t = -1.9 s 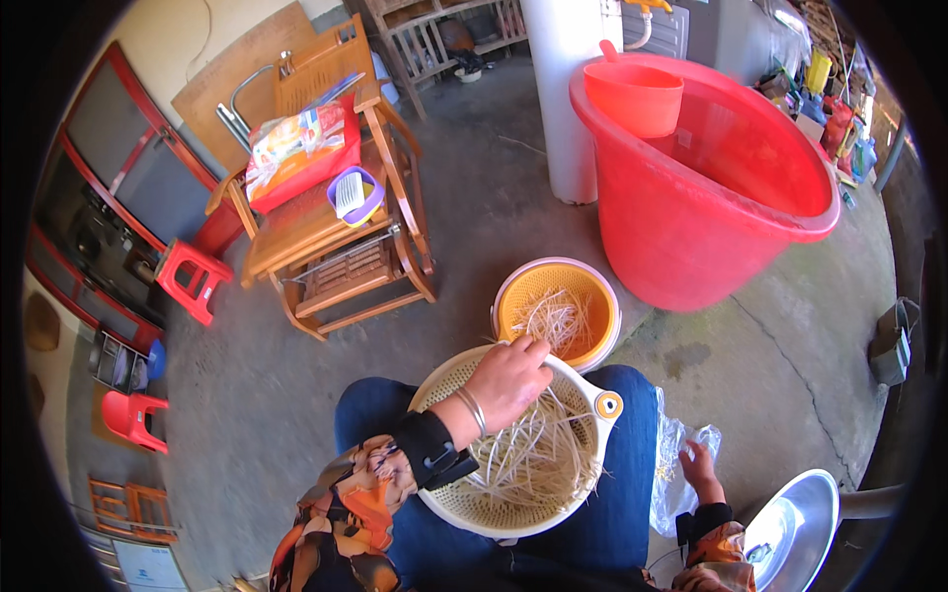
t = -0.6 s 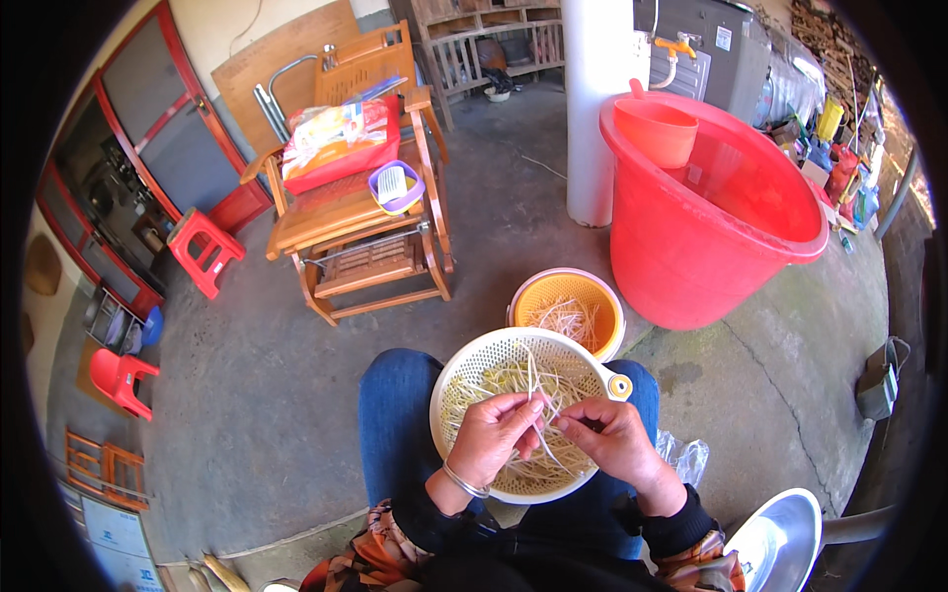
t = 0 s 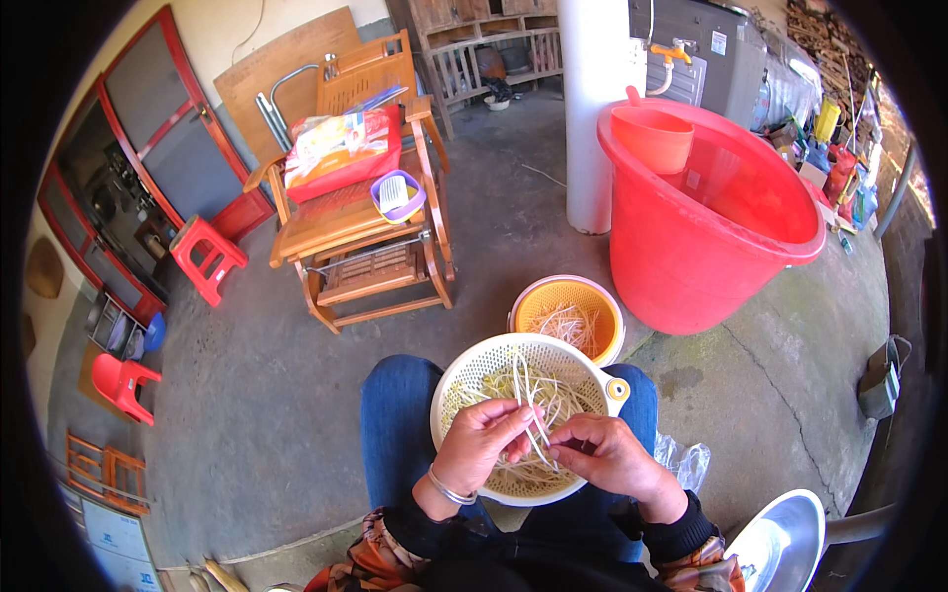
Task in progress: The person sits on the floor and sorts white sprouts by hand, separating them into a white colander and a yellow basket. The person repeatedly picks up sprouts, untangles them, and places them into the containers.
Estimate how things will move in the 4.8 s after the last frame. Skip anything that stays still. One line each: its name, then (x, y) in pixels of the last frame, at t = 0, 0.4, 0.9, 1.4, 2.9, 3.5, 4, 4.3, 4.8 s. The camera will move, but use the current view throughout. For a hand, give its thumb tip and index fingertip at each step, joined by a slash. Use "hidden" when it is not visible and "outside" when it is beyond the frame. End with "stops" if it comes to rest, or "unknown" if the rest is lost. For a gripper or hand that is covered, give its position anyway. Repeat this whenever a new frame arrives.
small bunch of white bean sprouts: (529, 407) (511, 402) (476, 398) (493, 420) (514, 390) (509, 408) (523, 435) (524, 435) (519, 407)
left hand: (528, 411)/(542, 414) (503, 389)/(518, 393) (475, 393)/(490, 390) (484, 401)/(502, 402) (500, 408)/(498, 411) (489, 431)/(489, 427) (503, 447)/(497, 439) (501, 446)/(495, 438) (500, 427)/(500, 427)
right hand: (554, 455)/(552, 448) (548, 454)/(545, 449) (556, 424)/(545, 421) (531, 455)/(527, 454) (591, 418)/(584, 419) (576, 401)/(571, 397) (563, 423)/(553, 417) (566, 428)/(558, 426) (607, 369)/(599, 382)

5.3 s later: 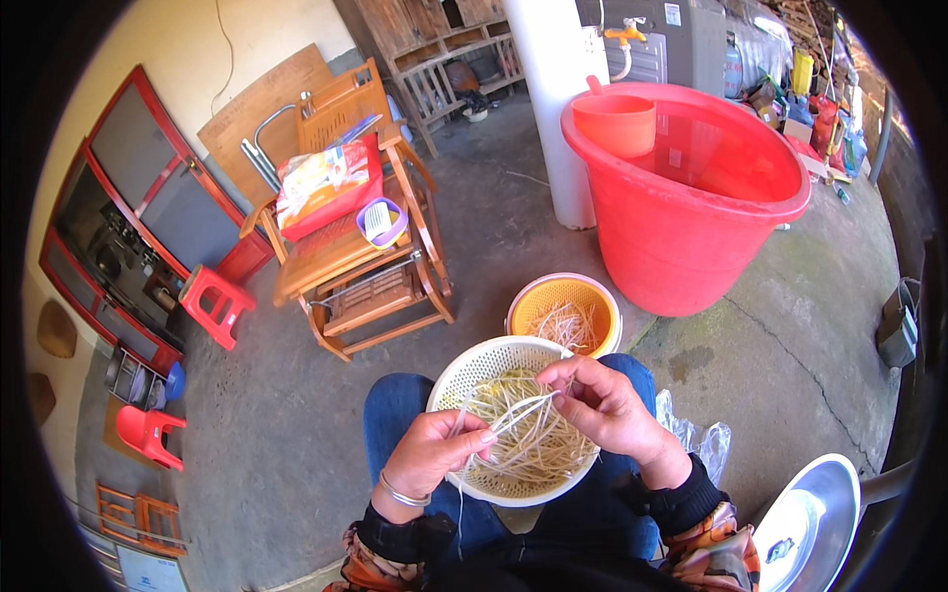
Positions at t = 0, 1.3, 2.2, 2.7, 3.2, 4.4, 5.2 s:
small bunch of white bean sprouts: (511, 413) (501, 399) (463, 371) (546, 355) (508, 338) (534, 373) (507, 388)
left hand: (487, 433)/(491, 435) (493, 399)/(508, 407) (474, 386)/(487, 385) (548, 372)/(548, 374) (520, 341)/(525, 365) (537, 389)/(527, 399) (508, 398)/(510, 416)
right hand: (558, 402)/(545, 386) (511, 443)/(506, 449) (543, 434)/(540, 438) (642, 389)/(634, 387) (594, 406)/(586, 412) (623, 383)/(603, 404) (582, 391)/(566, 394)

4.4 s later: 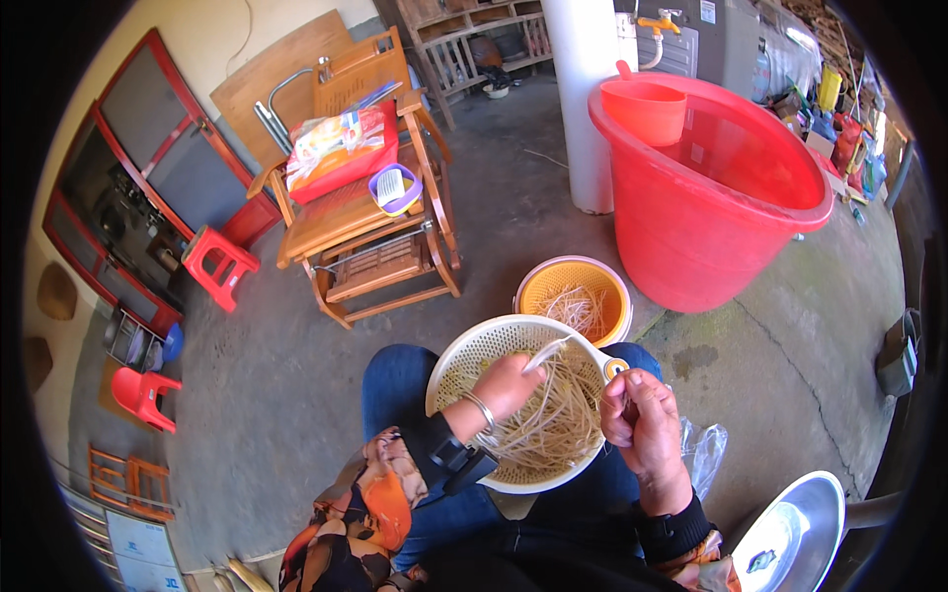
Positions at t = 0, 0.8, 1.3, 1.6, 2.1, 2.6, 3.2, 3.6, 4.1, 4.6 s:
small bunch of white bean sprouts: (542, 355) (517, 369) (520, 383) (521, 384) (521, 387) (487, 335) (461, 326) (508, 353) (523, 306) (575, 301)
left hand: (544, 372)/(533, 381) (518, 379)/(518, 399) (521, 397)/(514, 423) (518, 400)/(511, 426) (523, 397)/(514, 427) (491, 333)/(506, 346) (479, 331)/(494, 345) (525, 360)/(533, 361) (535, 323)/(543, 337) (551, 255)/(547, 267)
right hand: (637, 374)/(615, 394) (594, 378)/(578, 380) (555, 401)/(554, 395) (589, 367)/(582, 371) (601, 363)/(595, 364) (534, 436)/(521, 435) (549, 430)/(546, 438) (535, 402)/(530, 407) (563, 391)/(563, 395) (708, 381)/(705, 380)

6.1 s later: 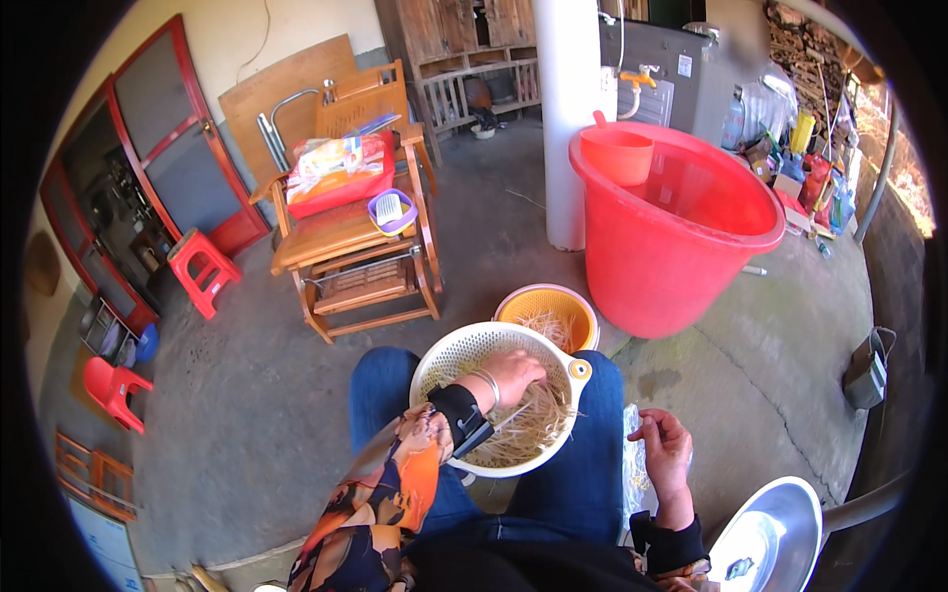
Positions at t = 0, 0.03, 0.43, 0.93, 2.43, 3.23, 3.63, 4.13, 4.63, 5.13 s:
thick bunch of white bean sprouts: hidden hidden (524, 383) (495, 334) (510, 378) (498, 373) (490, 371) (509, 347) (501, 348) (516, 360)
left hand: (530, 379)/(538, 379) (527, 382)/(536, 381) (498, 389)/(499, 377) (480, 351)/(471, 337) (510, 404)/(506, 394) (504, 381)/(512, 381) (501, 393)/(506, 375) (505, 372)/(512, 352) (505, 365)/(505, 350) (506, 384)/(501, 359)
right hand: (649, 419)/(643, 417) (649, 418)/(642, 417) (647, 412)/(640, 411) (631, 412)/(621, 410) (532, 396)/(530, 380) (523, 408)/(524, 388) (547, 382)/(546, 374) (585, 367)/(574, 360) (542, 384)/(532, 378) (543, 396)/(539, 393)

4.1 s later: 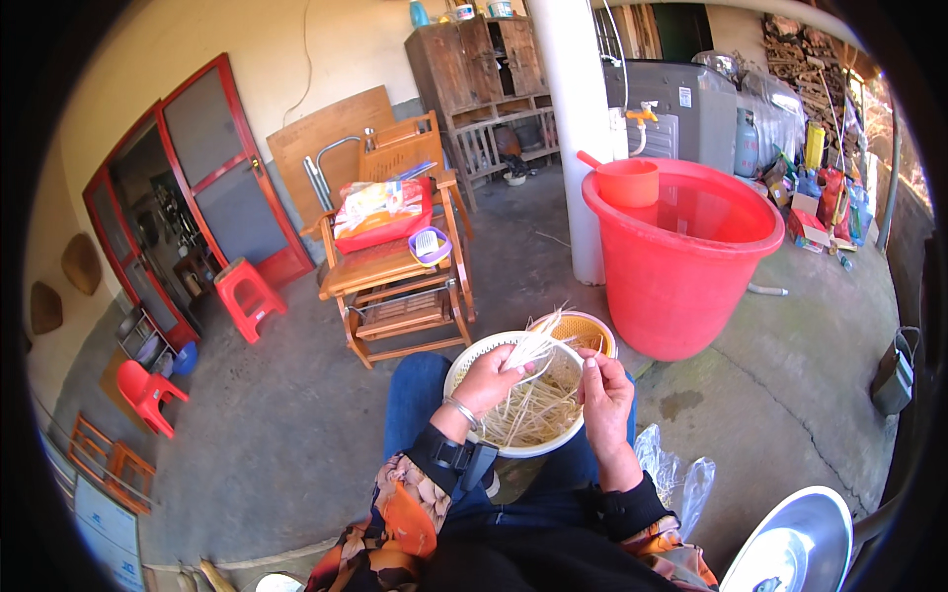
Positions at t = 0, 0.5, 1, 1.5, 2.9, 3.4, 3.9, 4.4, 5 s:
thick bunch of white bean sprouts: (527, 349) (519, 348) (530, 354) (533, 360) (544, 370) (548, 374) (547, 376) (576, 399) (577, 394)
left hand: (524, 371)/(530, 355) (523, 364)/(524, 353) (521, 374)/(518, 354) (527, 380)/(526, 366) (544, 393)/(543, 394) (546, 399)/(548, 397) (546, 400)/(551, 396) (571, 417)/(564, 406) (567, 418)/(572, 382)
right hand: (591, 360)/(581, 355) (553, 376)/(545, 372) (554, 386)/(550, 384) (574, 394)/(574, 391) (579, 386)/(579, 372) (577, 389)/(579, 380) (676, 450)/(676, 447) (618, 405)/(616, 390) (574, 423)/(579, 407)

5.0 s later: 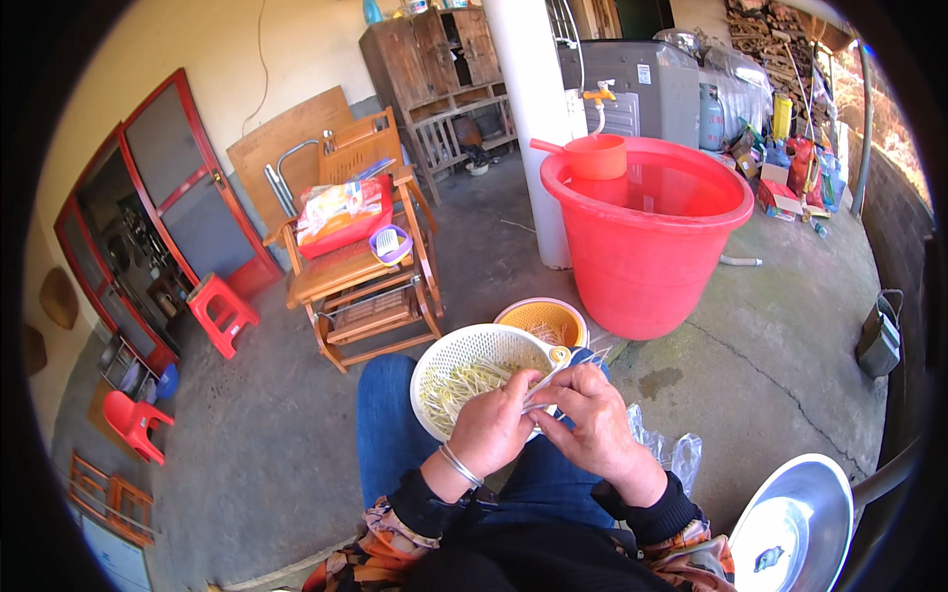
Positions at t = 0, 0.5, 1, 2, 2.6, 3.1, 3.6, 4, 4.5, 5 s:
thick bunch of white bean sprouts: (542, 386) (537, 384) (538, 380) (537, 381) (532, 383) (536, 383) (527, 377) (512, 367) (493, 366) (503, 372)
left hand: (536, 411)/(536, 373) (524, 405)/(527, 364) (520, 406)/(525, 364) (521, 406)/(522, 369) (526, 403)/(524, 388) (523, 404)/(520, 384) (511, 398)/(513, 382) (502, 387)/(502, 377) (496, 380)/(503, 381) (505, 389)/(516, 394)
right hand: (541, 416)/(544, 400) (557, 411)/(562, 402) (558, 405)/(560, 395) (565, 383)/(568, 378) (606, 364)/(598, 359) (574, 388)/(574, 372) (572, 391)/(566, 386) (576, 409)/(576, 405) (653, 436)/(650, 429) (570, 399)/(567, 385)

